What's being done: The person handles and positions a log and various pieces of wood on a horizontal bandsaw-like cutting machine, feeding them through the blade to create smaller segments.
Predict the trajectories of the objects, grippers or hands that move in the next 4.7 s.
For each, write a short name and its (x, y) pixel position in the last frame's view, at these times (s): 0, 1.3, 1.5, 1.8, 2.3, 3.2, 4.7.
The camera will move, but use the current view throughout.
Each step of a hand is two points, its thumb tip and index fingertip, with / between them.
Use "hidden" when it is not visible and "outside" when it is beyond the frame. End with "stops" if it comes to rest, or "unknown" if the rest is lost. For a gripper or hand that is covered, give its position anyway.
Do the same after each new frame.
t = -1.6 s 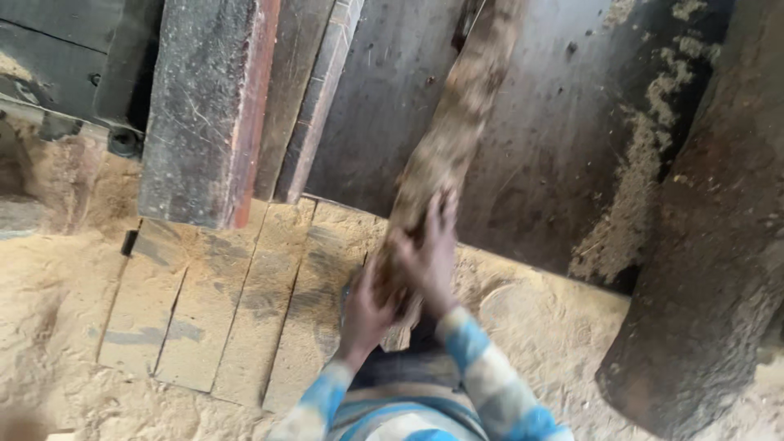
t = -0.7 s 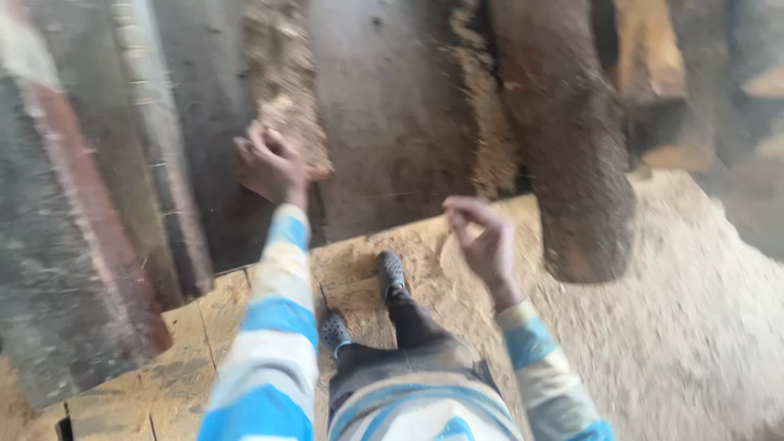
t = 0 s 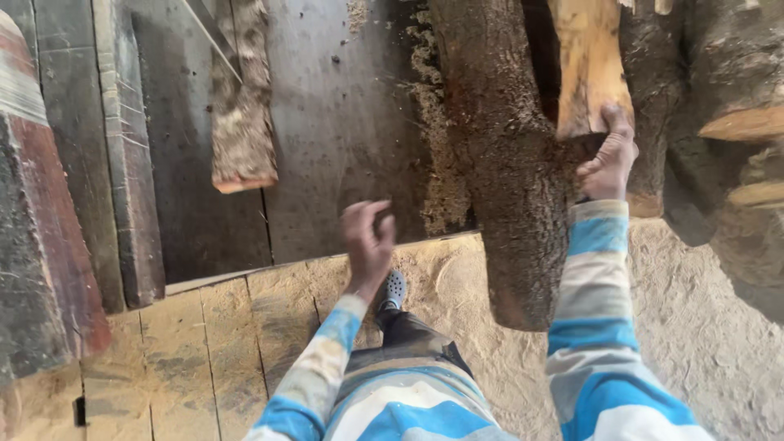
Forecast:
partly debarked orange log: (590, 67) (435, 304) (348, 320) (277, 359) (260, 284) (207, 130) (237, 209)
left hand: (391, 214)/(388, 204) (395, 428)/(384, 395) outside/(341, 435) outside (338, 425)/(313, 388) (293, 266)/(255, 226) (353, 386)/(313, 328)
right hand: (616, 100)/(608, 103) (423, 339)/(425, 325) (360, 380)/(368, 374) (320, 382)/(339, 373) (299, 315)/(340, 285) (242, 153)/(242, 122) (300, 275)/(301, 243)

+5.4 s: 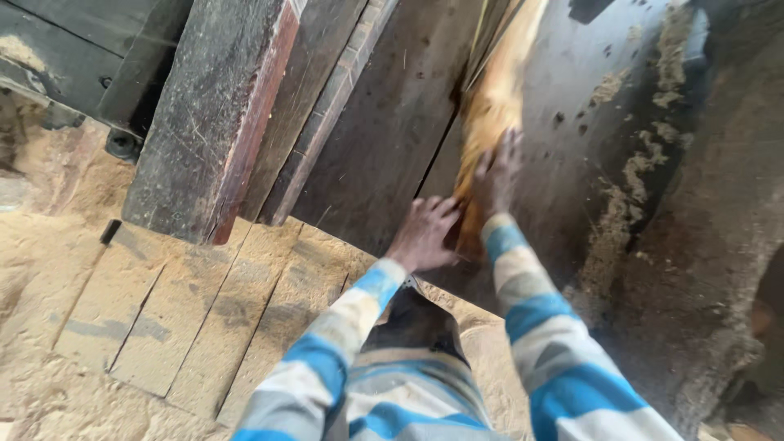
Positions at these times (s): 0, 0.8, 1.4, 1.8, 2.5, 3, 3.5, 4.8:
partly debarked orange log: (496, 104) (470, 134) (431, 199) (468, 233) (445, 269) (444, 225) (475, 110) hidden
short wood chunk: hidden hidden (649, 139) (649, 139) (649, 139) (649, 139) (649, 139) (487, 148)
left hand: (458, 261)/(458, 211) (387, 259)/(393, 232) (349, 377)/(349, 309) (406, 428)/(403, 325) (370, 435)/(375, 362) (384, 375)/(384, 329) (437, 203)/(405, 159) (439, 147)/(437, 96)
right hand: (488, 151)/(513, 128) (447, 170)/(482, 149) (397, 277)/(431, 252) (446, 302)/(488, 288) (410, 337)/(452, 319) (420, 294)/(452, 270) (595, 176)/(618, 171) (520, 191)/(550, 160)

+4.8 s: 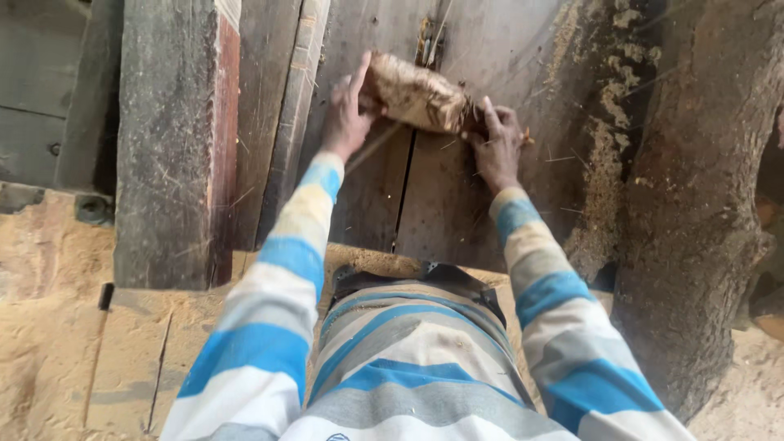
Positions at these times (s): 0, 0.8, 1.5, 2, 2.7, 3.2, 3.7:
short wood chunk: (423, 96) outside hidden hidden hidden hidden hidden
flat pale plank with reddish edges: outside outside outside (676, 226) (517, 292) (418, 274) (420, 217)
left hand: (382, 109)/(364, 55) (385, 21)/outside (480, 238)/(492, 226) (538, 262)/(539, 253) (437, 379)/(435, 366) (362, 377)/(367, 368) (392, 297)/(377, 281)
right hand: (468, 137)/(487, 99) (523, 65)/(559, 44) outside unknown

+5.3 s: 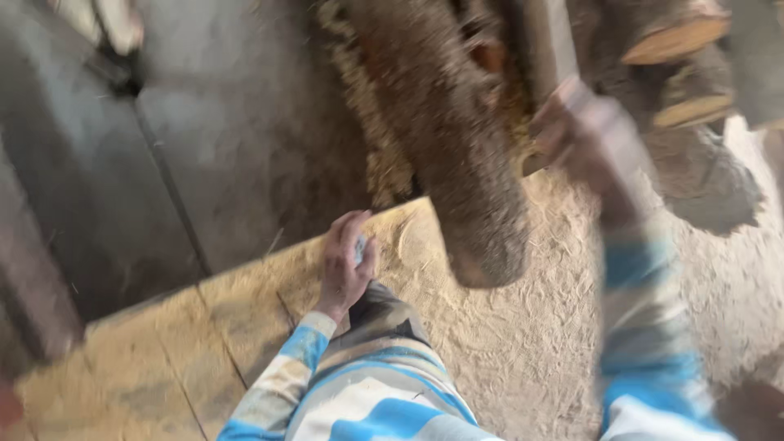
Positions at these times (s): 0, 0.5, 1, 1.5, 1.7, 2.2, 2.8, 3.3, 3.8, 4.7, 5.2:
thin smooth stick: (551, 49) (299, 237) (119, 347) (58, 257) (36, 223) (30, 174) outside (5, 112) hidden hidden hidden
thin knobby branch: hidden hidden hidden hidden hidden hidden hidden hidden (472, 18) (235, 255) (90, 334)
left hand: (377, 239)/(366, 211) (310, 435)/(270, 390) outside/(198, 437) (183, 357)/(148, 328) (153, 330)/(119, 299) (70, 278)/(45, 253) (59, 260)/(40, 237) (449, 207)/(417, 146) (412, 221)/(379, 163) outside/(223, 409) (214, 438)/(153, 417)
right hand: (572, 93)/(550, 102) (340, 318)/(319, 346) (227, 367)/(218, 403) (170, 270)/(166, 307) (150, 244)/(148, 281) (107, 191)/(97, 227) (44, 183)/(46, 189) unknown

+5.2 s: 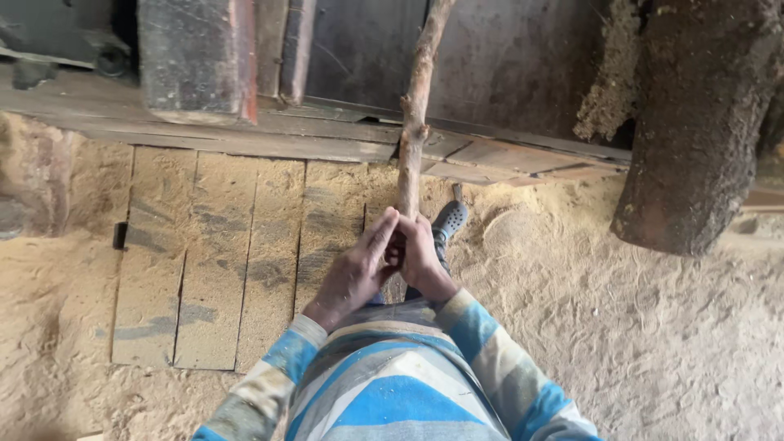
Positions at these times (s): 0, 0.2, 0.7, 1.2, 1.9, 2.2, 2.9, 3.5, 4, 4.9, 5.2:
thin knobby branch: (416, 110) (402, 75) (410, 0) outside hidden hidden hidden hidden hidden hidden hidden
large thick dark-barked log: (698, 116) (698, 116) (698, 116) (698, 116) (704, 110) (666, 126) (598, 113) (560, 128) (472, 168) (417, 189) (406, 206)
left hand: (398, 267)/(393, 213) (375, 236)/(376, 180) (395, 133)/(384, 73) (455, 152)/(442, 137) (641, 202)/(618, 222) (574, 212)/(592, 227) (524, 209)/(547, 219) (483, 216)/(520, 225) (386, 262)/(418, 274) (340, 288)/(389, 298) (349, 308)/(392, 307)
right hand: (392, 216)/(391, 222) (379, 186)/(376, 196) (395, 90)/(390, 111) (517, 80)/(511, 69) (745, 238)/(701, 235) (727, 225)/(682, 226) (669, 213)/(656, 217) (587, 196)/(545, 193) (511, 249)/(469, 238) (472, 263)/(469, 245) (464, 286)/(450, 281)

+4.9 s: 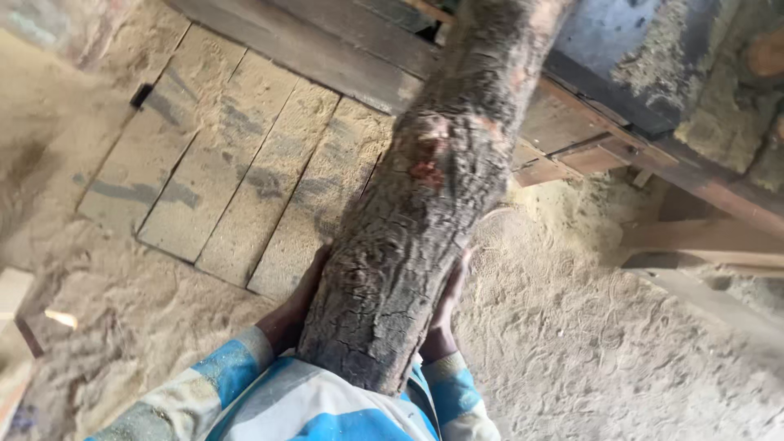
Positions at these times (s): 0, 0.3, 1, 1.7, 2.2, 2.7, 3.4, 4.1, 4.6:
large thick dark-barked log: (435, 172) (417, 186) (435, 208) (416, 202) (403, 204) (405, 199) (423, 194) (433, 184) (437, 177)
left hand: (324, 247)/(370, 272) (327, 269)/(370, 281) (333, 263)/(370, 274) (324, 273)/(368, 284) (318, 272)/(364, 289) (320, 268)/(355, 287) (329, 257)/(360, 269) (336, 247)/(361, 253) (344, 245)/(361, 259)
right hand: (465, 265)/(467, 245) (449, 286)/(436, 275) (403, 325)/(431, 294) (393, 312)/(448, 287) (398, 325)/(423, 292) (391, 322)/(437, 298) (398, 319)/(450, 297) (408, 308)/(458, 291) (408, 298)/(454, 273)

